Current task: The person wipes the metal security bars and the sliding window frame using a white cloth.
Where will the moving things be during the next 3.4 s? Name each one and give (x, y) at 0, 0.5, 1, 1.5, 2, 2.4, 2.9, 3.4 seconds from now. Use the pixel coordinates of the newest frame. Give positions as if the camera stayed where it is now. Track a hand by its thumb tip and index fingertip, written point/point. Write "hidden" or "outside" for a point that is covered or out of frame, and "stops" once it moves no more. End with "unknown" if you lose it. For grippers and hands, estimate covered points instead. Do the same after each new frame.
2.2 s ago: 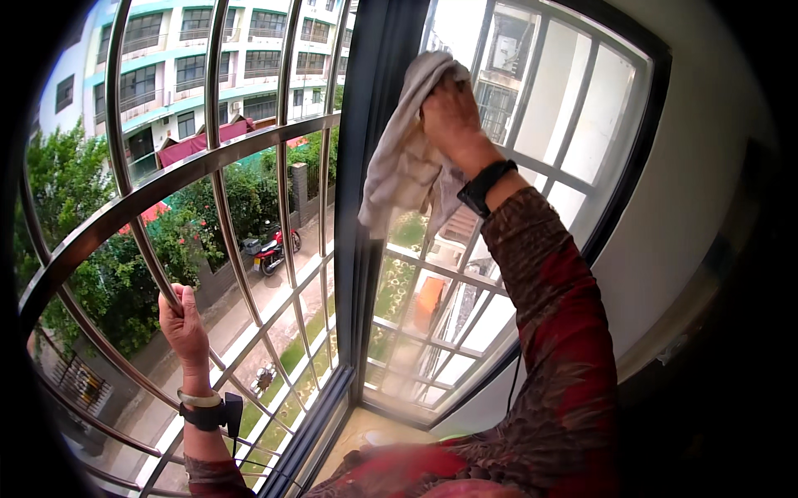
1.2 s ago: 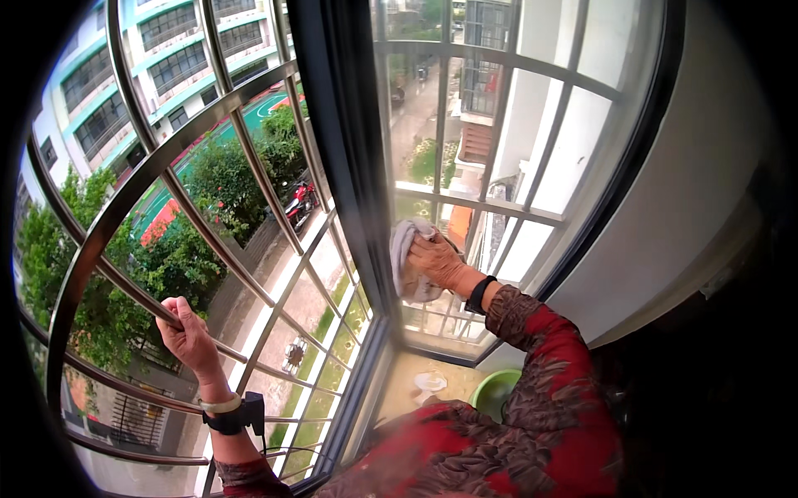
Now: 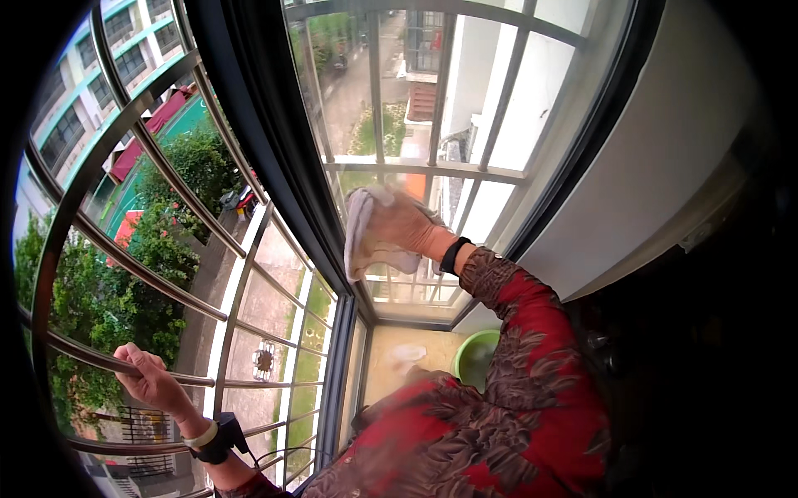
white cloth: (374, 234) (591, 129) (492, 249) (435, 295) (405, 269) (355, 290) (346, 242) (343, 242)
left hand: (130, 347)/(132, 343) (129, 341)/(138, 339) (121, 349)/(132, 359) (123, 346)/(131, 347) (123, 350)/(135, 361) (124, 352)/(136, 364) (124, 349)/(132, 350) (126, 348)/(135, 351)
right hand: (384, 223)/(373, 218) (587, 87)/(595, 68) (472, 248)/(466, 235) (465, 290)/(461, 274) (412, 252)/(396, 251) (369, 283)/(361, 272) (343, 213)/(339, 209) (334, 255)/(326, 245)

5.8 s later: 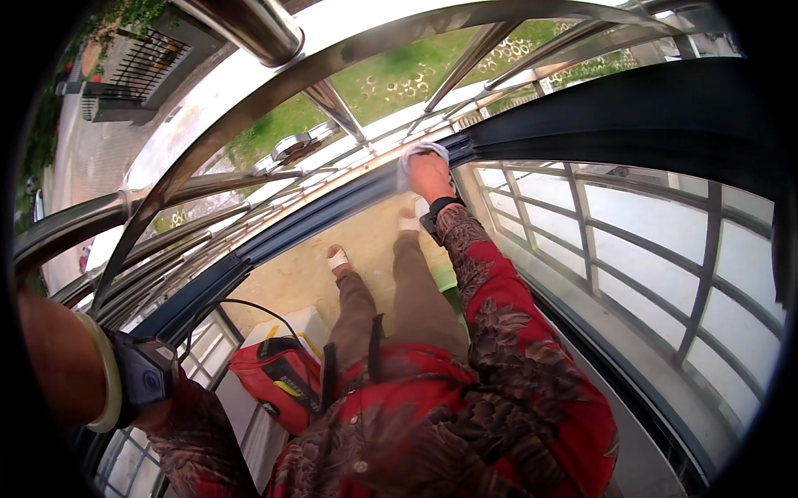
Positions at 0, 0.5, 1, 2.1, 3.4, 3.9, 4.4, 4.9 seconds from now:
white cloth: (421, 159) (387, 207) (441, 219) (433, 220) (443, 230) (437, 190) (437, 176) (359, 196)
right hand: (414, 171)/(415, 165) (416, 208)/(404, 182) (460, 206)/(445, 190) (450, 205)/(427, 192) (458, 220)/(446, 199) (428, 189)/(429, 175) (399, 178)/(406, 174) (356, 204)/(359, 200)

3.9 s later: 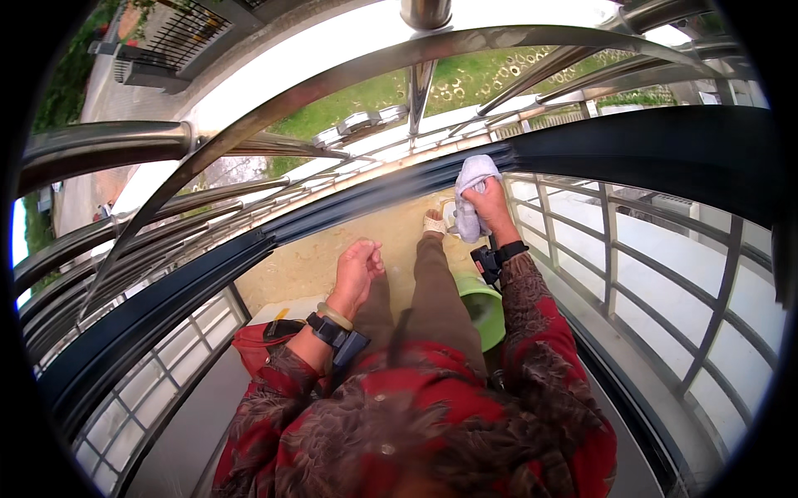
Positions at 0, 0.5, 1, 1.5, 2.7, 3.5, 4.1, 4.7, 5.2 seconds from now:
white cloth: (474, 193) (473, 179) (394, 189) (431, 219) (467, 236) (473, 225) (486, 155) (418, 193) (446, 234)
left hand: (369, 241)/(377, 245) (311, 275)/(319, 277) (308, 298)/(314, 299) (349, 231)/(356, 230) (379, 124)/(383, 134) (400, 180)/(402, 172) (368, 263)/(370, 256) (338, 275)/(340, 268) (371, 233)/(374, 227)
right hand: (466, 191)/(468, 177) (435, 176)/(442, 173) (389, 196)/(393, 193) (445, 226)/(434, 197) (481, 247)/(472, 213) (487, 231)/(481, 201) (471, 167)/(475, 166) (427, 201)/(425, 189) (460, 247)/(452, 213)

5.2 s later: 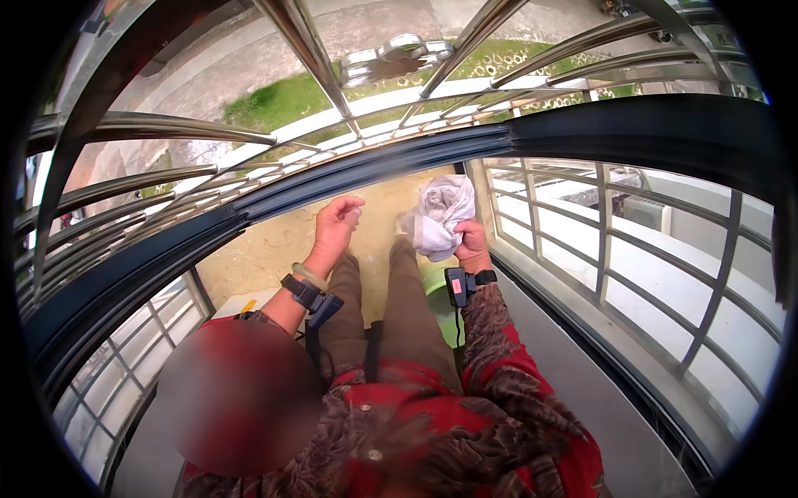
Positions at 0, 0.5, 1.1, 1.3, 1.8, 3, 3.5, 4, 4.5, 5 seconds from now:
white cloth: (440, 215) (465, 244) (476, 243) (477, 242) (484, 222) (483, 185) (483, 191) (467, 193) (441, 150) (453, 169)
left hand: (358, 211)/(362, 204) (389, 162)/(394, 158) (395, 161)/(393, 159) (393, 162)/(391, 162) (360, 108)/(361, 120) (480, 174)/(480, 162) (469, 161)/(468, 160) (380, 175)/(379, 182) (388, 162)/(392, 157) (395, 161)/(397, 160)
right hand: (455, 229)/(446, 193) (479, 257)/(471, 224) (490, 254)/(485, 225) (491, 251)/(486, 223) (503, 237)/(495, 201) (491, 210)/(481, 164) (495, 214)/(486, 173) (478, 207)/(463, 176) (445, 160)/(440, 152) (456, 179)/(446, 158)

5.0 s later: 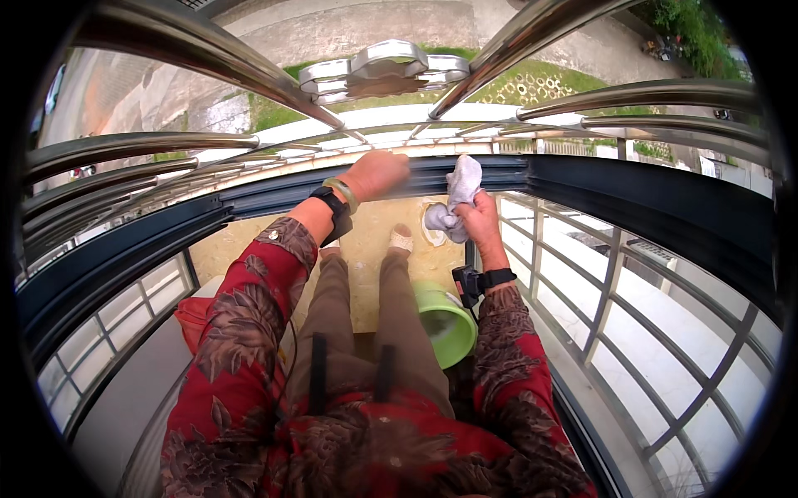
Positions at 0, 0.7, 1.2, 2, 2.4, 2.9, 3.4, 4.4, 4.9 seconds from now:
white cloth: (458, 197) (457, 196) (485, 235) (473, 249) (492, 159) (477, 114) (490, 216) (493, 171) (395, 195)
left hand: (397, 177)/(399, 176) (399, 178)/(399, 175) (276, 191)/(276, 203) (288, 189)/(293, 189) (344, 286)/(348, 256) (316, 286)/(325, 274) (388, 282)/(392, 248) (351, 304)/(355, 291) (272, 303)/(275, 291)
right hand: (459, 209)/(453, 183) (456, 205)/(452, 184) (493, 244)/(494, 220) (485, 275)/(488, 224) (508, 162)/(503, 117) (500, 73)/(491, 45) (534, 228)/(526, 188) (493, 185)/(498, 176) (354, 193)/(359, 188)

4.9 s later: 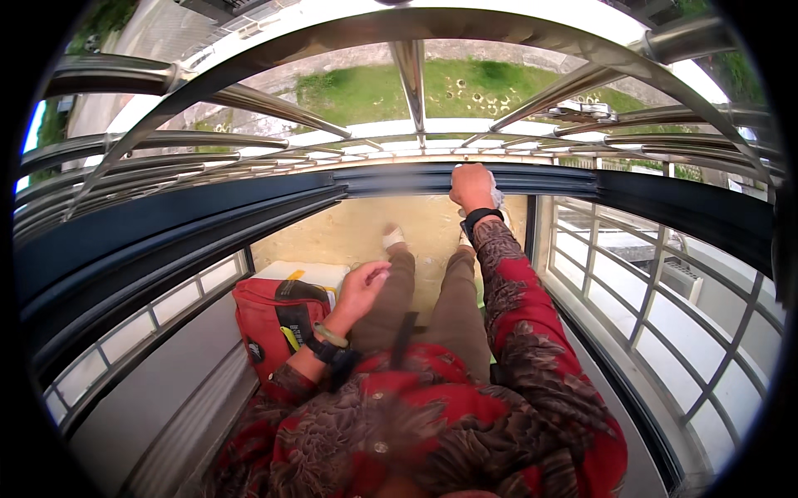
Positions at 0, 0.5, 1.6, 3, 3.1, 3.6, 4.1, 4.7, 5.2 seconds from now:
white cloth: (494, 193) (423, 191) (355, 184) (409, 185) (383, 179) (370, 186) (447, 187) (489, 231) (456, 260)
left hand: (384, 277)/(387, 266) (355, 285)/(357, 276) (348, 281)/(352, 273) (357, 282)/(360, 274) (357, 281)/(361, 273) (357, 277)/(360, 270) (359, 282)/(362, 274) (367, 275)/(371, 267) (384, 266)/(390, 258)
right hand: (459, 188)/(462, 184) (386, 190)/(387, 184) (365, 188)/(369, 186) (416, 181)/(412, 173) (397, 184)/(392, 178) (374, 193)/(376, 191) (456, 188)/(455, 174) (517, 237)/(503, 207) (476, 256)/(472, 237)

